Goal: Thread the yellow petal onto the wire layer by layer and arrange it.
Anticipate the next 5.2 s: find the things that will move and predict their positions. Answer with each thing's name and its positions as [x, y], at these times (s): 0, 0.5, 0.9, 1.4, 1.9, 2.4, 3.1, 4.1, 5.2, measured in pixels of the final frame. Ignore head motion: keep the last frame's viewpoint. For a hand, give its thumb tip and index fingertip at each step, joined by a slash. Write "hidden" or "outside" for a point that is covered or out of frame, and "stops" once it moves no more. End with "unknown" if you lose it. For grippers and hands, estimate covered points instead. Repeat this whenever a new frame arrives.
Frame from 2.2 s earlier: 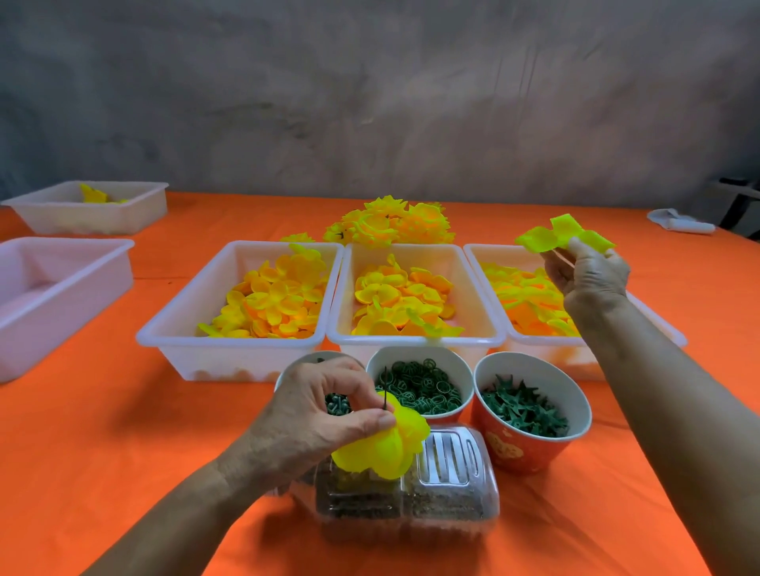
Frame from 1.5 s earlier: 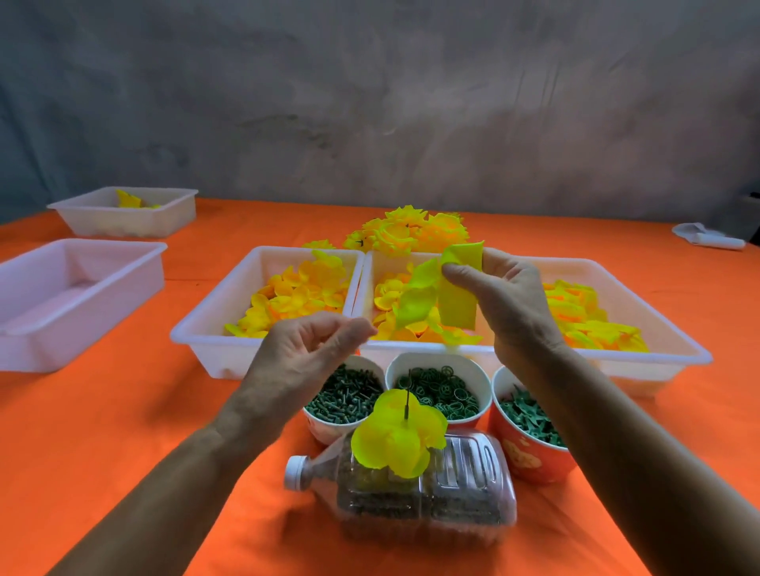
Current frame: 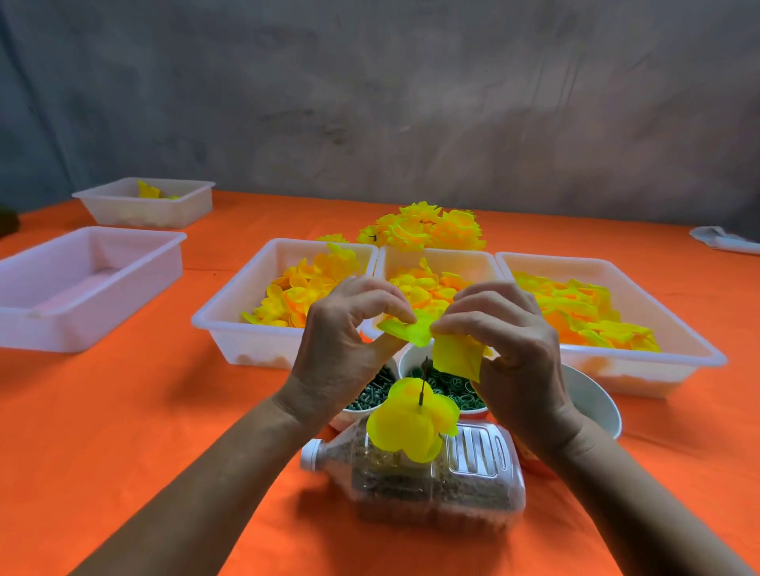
yellow four-lobed fabric petal: [432, 336] [434, 357] [431, 365] [429, 370] [432, 370] [431, 374] [432, 374] [432, 379] [428, 390]
left hand: [421, 326]/[413, 318] [417, 345]/[409, 342] [407, 344]/[399, 346] [413, 353]/[413, 346] [399, 352]/[404, 354] [404, 350]/[407, 354] [412, 358]/[416, 348] [418, 359]/[413, 350] [388, 370]/[403, 368]
right hand: [430, 335]/[436, 326] [435, 357]/[434, 345] [433, 360]/[433, 349] [430, 361]/[435, 352] [434, 353]/[442, 355] [434, 360]/[441, 360] [443, 365]/[433, 353] [442, 382]/[429, 358] [432, 380]/[431, 363]

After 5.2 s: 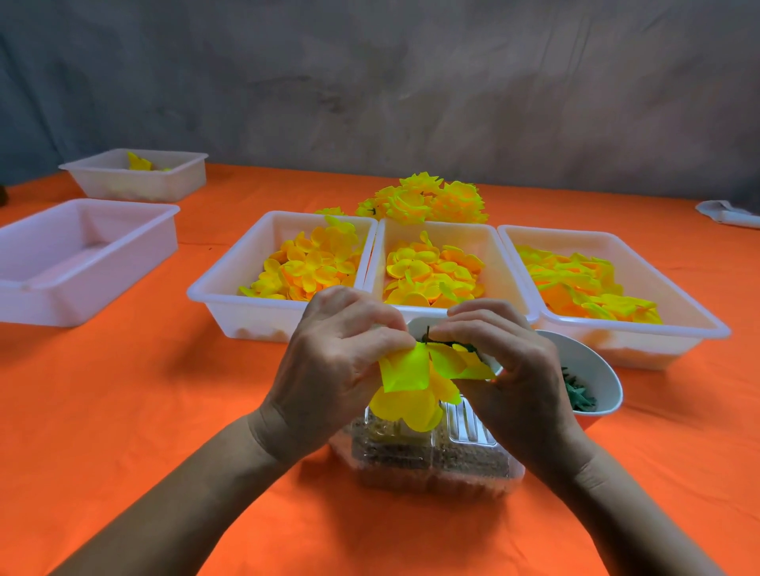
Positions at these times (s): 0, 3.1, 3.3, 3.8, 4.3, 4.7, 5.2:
yellow four-lobed fabric petal: [427, 359] [425, 362] [422, 364] [420, 372] [419, 383] [417, 389] [422, 389]
left hand: [387, 339]/[403, 337] [412, 364]/[419, 349] [412, 368]/[417, 358] [402, 370]/[409, 365] [407, 366]/[405, 375] [389, 358]/[403, 374] [443, 377]/[428, 367]
right hand: [432, 349]/[431, 332] [447, 400]/[460, 341] [457, 391]/[441, 346] [459, 376]/[442, 368] [454, 370]/[434, 368] [454, 375]/[434, 370] [455, 376]/[427, 368]

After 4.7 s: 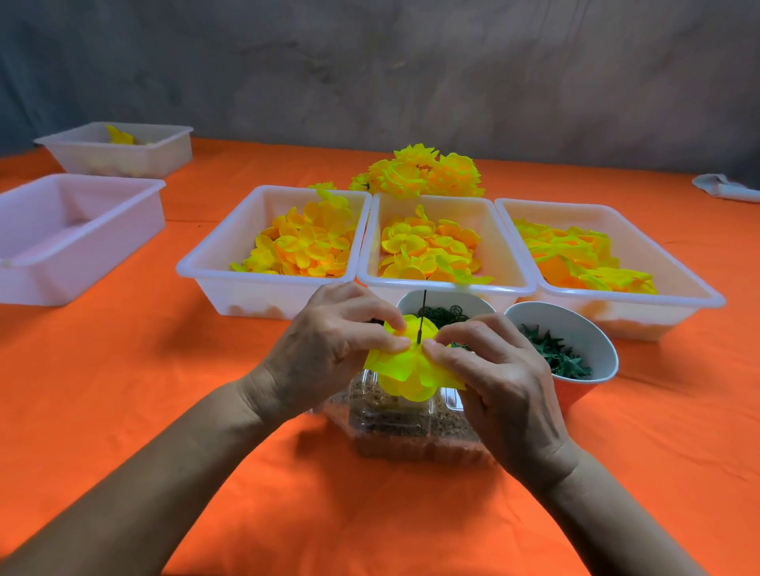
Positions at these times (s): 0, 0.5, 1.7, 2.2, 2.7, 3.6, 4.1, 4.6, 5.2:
yellow four-lobed fabric petal: hidden hidden hidden hidden [571, 248] [576, 224] [541, 224] [467, 258] [430, 268]
left hand: [386, 328]/[401, 345] [442, 345]/[426, 336] [443, 343]/[427, 346] [441, 342]/[426, 345] [439, 341]/[423, 346] [436, 342]/[419, 345] [436, 343]/[422, 344] [428, 343]/[428, 336] [375, 269]/[401, 266]
right hand: [452, 344]/[432, 340] [453, 345]/[425, 337] [559, 263]/[569, 263] [547, 269]/[569, 257] [552, 254]/[566, 255] [566, 225]/[581, 216] [531, 219]/[545, 206] [471, 267]/[455, 245] [433, 278]/[415, 263]

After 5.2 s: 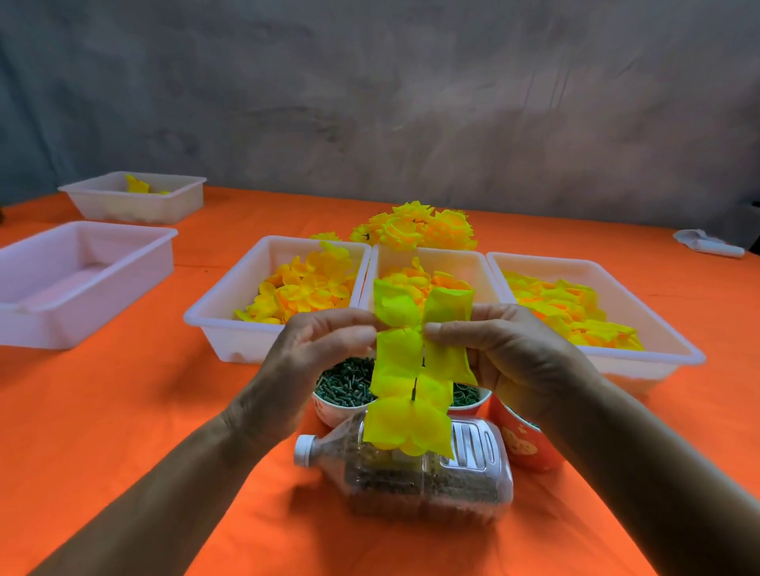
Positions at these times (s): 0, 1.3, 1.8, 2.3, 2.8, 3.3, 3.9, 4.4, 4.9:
yellow four-lobed fabric petal: [423, 331] [419, 356] [420, 357] [418, 355] [418, 355] [418, 367] [417, 392] [414, 399] [414, 407]
left hand: [373, 334]/[397, 328] [424, 357]/[417, 352] [414, 353]/[418, 351] [417, 347]/[414, 349] [419, 354]/[420, 348] [411, 348]/[407, 343] [405, 379]/[401, 356] [403, 396]/[402, 368] [408, 397]/[418, 371]
right hand: [426, 342]/[410, 324] [417, 369]/[407, 345] [414, 355]/[421, 342] [411, 355]/[411, 343] [416, 355]/[416, 341] [411, 367]/[406, 349] [410, 382]/[409, 359] [410, 390]/[412, 366] [408, 397]/[420, 367]

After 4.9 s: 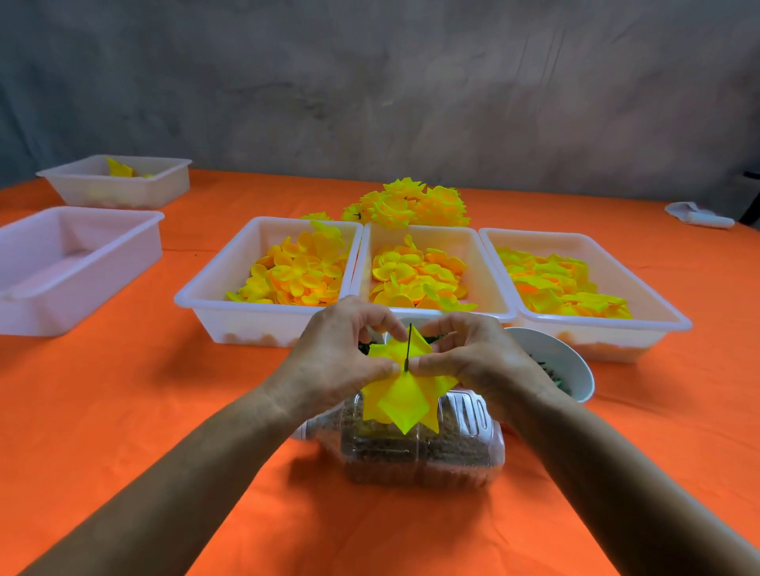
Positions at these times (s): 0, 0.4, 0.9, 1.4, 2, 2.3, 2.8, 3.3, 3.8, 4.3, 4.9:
yellow four-lobed fabric petal: hidden hidden hidden hidden hidden [543, 286] [556, 267] [527, 251] [456, 276] [426, 262] [423, 272]
left hand: [401, 366]/[410, 340] [420, 371]/[412, 364] [418, 373]/[408, 367] [417, 371]/[409, 363] [419, 374]/[408, 368] [418, 374]/[407, 368] [417, 373]/[407, 366] [415, 373]/[407, 366] [417, 360]/[413, 343] [420, 280]/[416, 264] [403, 275]/[399, 269]
right hand: [401, 368]/[412, 337] [418, 371]/[421, 344] [495, 307]/[498, 301] [550, 313]/[554, 312] [549, 302]/[552, 289] [535, 291]/[547, 297] [550, 271]/[555, 277] [527, 257]/[531, 255] [460, 283]/[458, 256] [433, 289]/[425, 262] [424, 284]/[437, 269]

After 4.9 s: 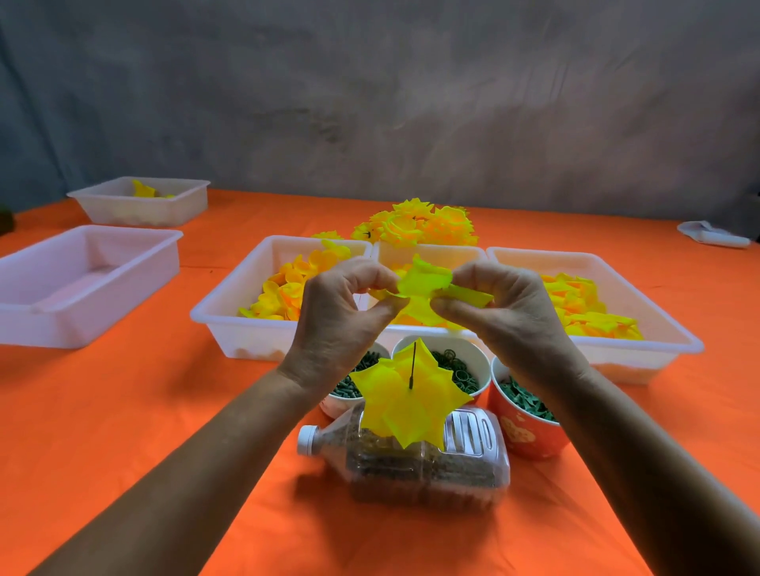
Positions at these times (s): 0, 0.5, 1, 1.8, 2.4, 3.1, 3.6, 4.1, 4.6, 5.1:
yellow four-lobed fabric petal: [426, 292] [422, 322] [426, 326] [421, 332] [422, 343] [421, 350] [422, 346] [423, 352] [421, 358] [421, 363]
left hand: [408, 295]/[404, 290] [396, 303]/[388, 311] [398, 301]/[387, 309] [395, 323]/[401, 311] [399, 336]/[398, 327] [399, 337]/[398, 334] [397, 339]/[396, 343] [394, 339]/[398, 343] [401, 334]/[395, 339] [401, 339]/[398, 342]
right hand: [428, 304]/[439, 290] [417, 317]/[433, 274] [442, 284]/[423, 291] [417, 331]/[406, 303] [420, 347]/[404, 319] [418, 350]/[402, 324] [420, 351]/[401, 326] [418, 357]/[406, 324] [412, 350]/[404, 328] [418, 357]/[402, 328]

